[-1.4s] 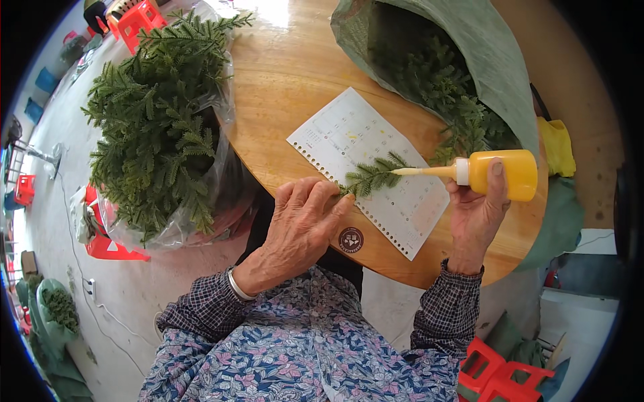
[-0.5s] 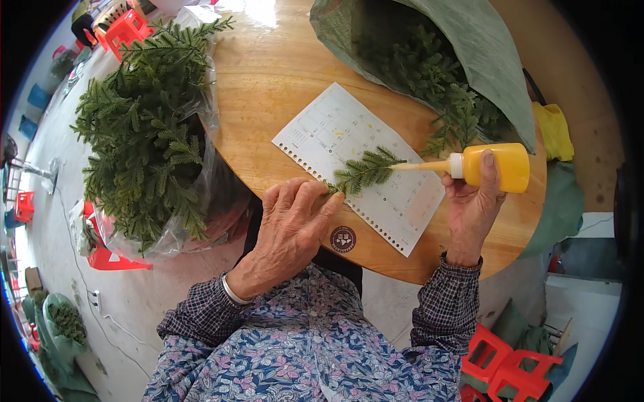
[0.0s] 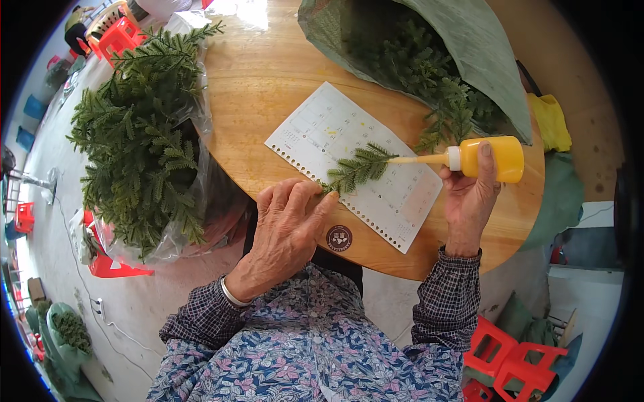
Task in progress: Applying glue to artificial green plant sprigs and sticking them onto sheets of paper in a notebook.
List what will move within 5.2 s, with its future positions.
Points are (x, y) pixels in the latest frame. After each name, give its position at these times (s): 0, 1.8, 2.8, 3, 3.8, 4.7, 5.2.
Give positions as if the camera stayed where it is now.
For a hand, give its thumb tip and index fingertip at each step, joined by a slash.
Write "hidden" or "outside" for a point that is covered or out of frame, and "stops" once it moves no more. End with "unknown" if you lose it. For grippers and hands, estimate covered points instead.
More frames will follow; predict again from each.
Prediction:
yellow glue squeeze bottle: (484, 160) (492, 161) (507, 158) (501, 151) (499, 142) (509, 154) (542, 195)
artificial fir sprig: (358, 168) (365, 168) (394, 154) (399, 148) (97, 164) hidden hidden
left hand: (319, 222)/(332, 197) (327, 220)/(339, 198) (376, 173)/(383, 144) (372, 151)/(380, 139) (98, 176)/(95, 170) (243, 117)/(240, 113) (427, 167)/(431, 146)
right hand: (487, 147)/(475, 146) (496, 149)/(483, 151) (519, 150)/(501, 146) (505, 123)/(485, 121) (485, 104)/(466, 101) (517, 115)/(484, 106) (555, 188)/(539, 177)

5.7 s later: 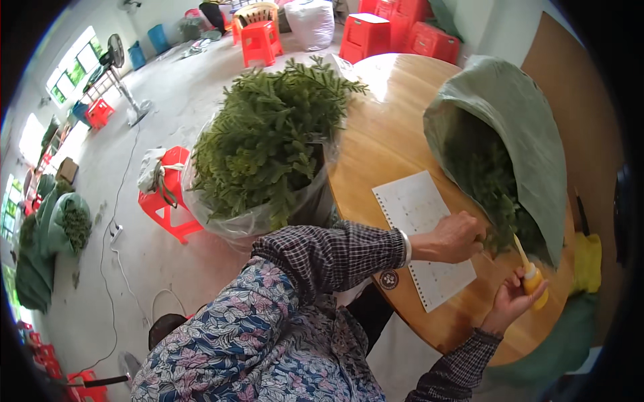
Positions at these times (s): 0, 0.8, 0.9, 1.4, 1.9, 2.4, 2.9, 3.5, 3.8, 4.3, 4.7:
yellow glue squeeze bottle: (533, 284) (523, 271) (525, 270) (529, 268) (529, 265) (530, 268) (514, 287) (509, 284) (508, 284) (510, 287) (511, 292)
artificial fir sprig: (496, 238) (466, 241) (471, 237) (472, 234) (474, 258) (479, 254) stops
left hand: (470, 247)/(470, 246) (451, 256)/(452, 247) (457, 256)/(460, 245) (454, 249)/(460, 240) (453, 256)/(462, 248) (456, 263)/(468, 252) stops
right hand: (545, 279)/(532, 270) (530, 268)/(521, 261) (532, 267)/(523, 261) (537, 266)/(528, 259) (536, 263)/(526, 256) (537, 267)/(527, 257) (513, 283)/(516, 273) (501, 276)/(510, 269) (500, 277)/(510, 271) (504, 280)/(512, 275) (507, 285)/(513, 280)

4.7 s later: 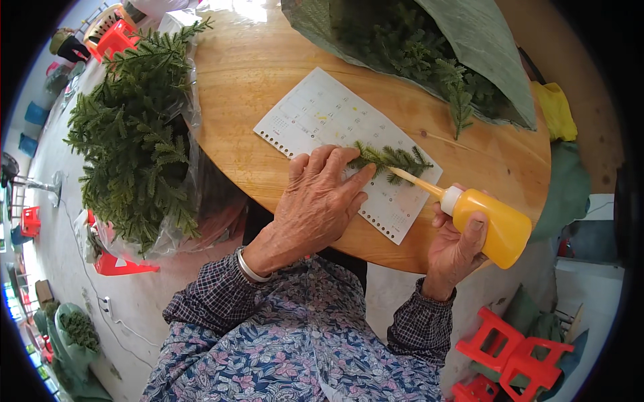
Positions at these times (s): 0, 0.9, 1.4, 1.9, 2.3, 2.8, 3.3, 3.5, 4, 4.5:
yellow glue squeeze bottle: (488, 224) (491, 219) (497, 215) (499, 214) (503, 211) stops
artificial fir sprig: (391, 161) (391, 159) (392, 156) (394, 157) (394, 156) (405, 153) (408, 159) stops
left hand: (357, 195)/(368, 169) (353, 195)/(369, 169) (353, 193)/(368, 169) (359, 194)/(370, 170) (357, 193)/(370, 170) (404, 186)/(414, 161) (396, 173)/(399, 156) stops
right hand: (475, 216)/(487, 193) (484, 211)/(489, 191) (493, 208)/(492, 190) (499, 206)/(496, 193) (503, 201)/(500, 193) (505, 199)/(497, 192) (508, 197)/(499, 191) stops

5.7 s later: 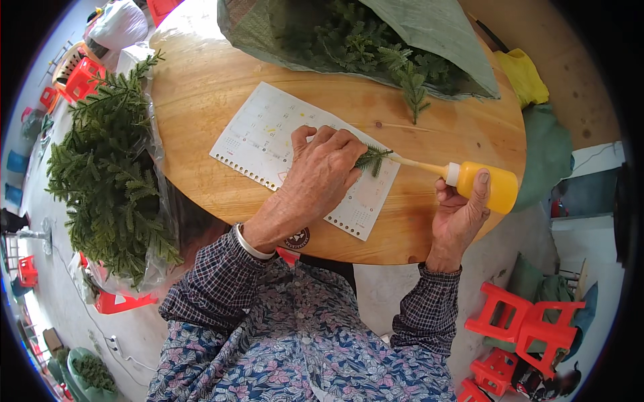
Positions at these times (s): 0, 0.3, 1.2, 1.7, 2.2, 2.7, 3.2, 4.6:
yellow glue squeeze bottle: (483, 185) (484, 185) (488, 189) (488, 190) (488, 191) (488, 185) (475, 172) (476, 207)
artificial fir sprig: (369, 159) (369, 158) (369, 157) (370, 158) (370, 158) (367, 139) (26, 165) hidden
artificial fir sprig: (413, 91) (413, 91) (413, 91) (413, 91) (413, 91) (413, 91) (413, 91) (393, 84)
left hand: (352, 173)/(360, 152) (351, 171)/(359, 151) (351, 170)/(359, 152) (351, 170)/(360, 152) (351, 171)/(361, 154) (340, 141)/(343, 137) (34, 174)/(25, 170) (392, 122)/(388, 108)
right hand: (485, 174)/(475, 171) (487, 175)/(476, 171) (493, 179)/(477, 175) (495, 179)/(479, 175) (493, 181)/(477, 177) (489, 188)/(475, 188) (476, 172)/(463, 166) (493, 203)/(473, 189)

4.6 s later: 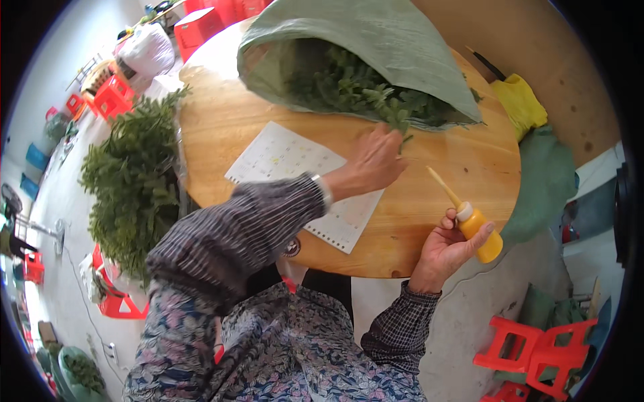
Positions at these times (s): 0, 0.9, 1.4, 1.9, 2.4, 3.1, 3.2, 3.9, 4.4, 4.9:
yellow glue squeeze bottle: (478, 232) (483, 232) (472, 225) (416, 202) (447, 197) (460, 202) (458, 203) (455, 219) stops
artificial fir sprig: (399, 123) (371, 193) (365, 199) (367, 171) (393, 168) (392, 178) stops
artificial fir sprig: (380, 99) (360, 152) (377, 153) (342, 104) (334, 195) (332, 212) (332, 216) (318, 211) (306, 202) (313, 203)
white calendar notebook sheet: (305, 176) (305, 176) (305, 176) (310, 209) (299, 213) stops
left hand: (398, 159)/(395, 146) (362, 229)/(357, 232) (352, 147)/(358, 136) (328, 124)/(326, 127) (328, 203)/(318, 207) (315, 230)/(313, 218) (318, 233)/(315, 224) (316, 244)/(301, 255) (301, 227)/(310, 249) (320, 228)/(315, 220)
right hand: (494, 227)/(475, 216) (497, 225)/(479, 213) (491, 225)/(459, 200) (438, 203)/(405, 178) (469, 193)/(442, 174) (475, 198)/(457, 180) (475, 198)/(455, 181) (470, 217)/(449, 193) (476, 220)/(449, 191) (478, 223)/(443, 190)

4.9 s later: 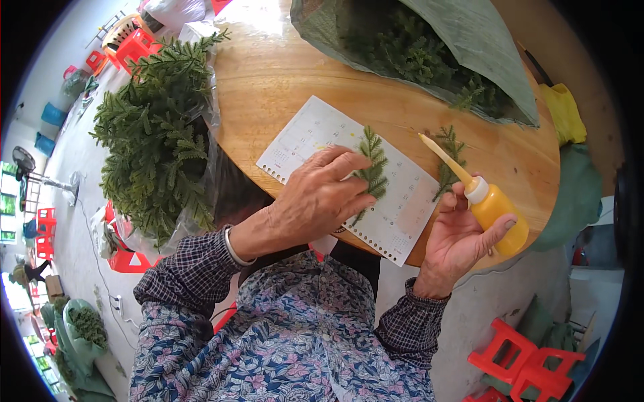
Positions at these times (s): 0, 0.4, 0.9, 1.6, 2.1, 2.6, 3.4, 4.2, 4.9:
yellow glue squeeze bottle: (495, 216) (499, 221) (498, 222) (492, 223) (487, 225) (484, 234) (484, 249) (483, 261) (482, 274)
artificial fir sprig: (371, 171) (376, 174) (381, 173) (407, 180) (412, 180) (411, 175) (407, 171) (407, 168) (406, 164)
left hand: (368, 196)/(365, 188) (364, 194)/(357, 179) (366, 189)/(372, 155) (398, 195)/(398, 159) (405, 195)/(403, 162) (403, 191)/(401, 158) (401, 186)/(396, 152) (400, 184)/(397, 150) (400, 179)/(396, 147)
right hand: (514, 223)/(487, 182) (522, 231)/(493, 187) (517, 229)/(490, 191) (458, 203)/(489, 187) (448, 203)/(481, 187) (444, 211)/(483, 196) (455, 227)/(491, 211) (455, 247)/(490, 224) (460, 265)/(492, 237)

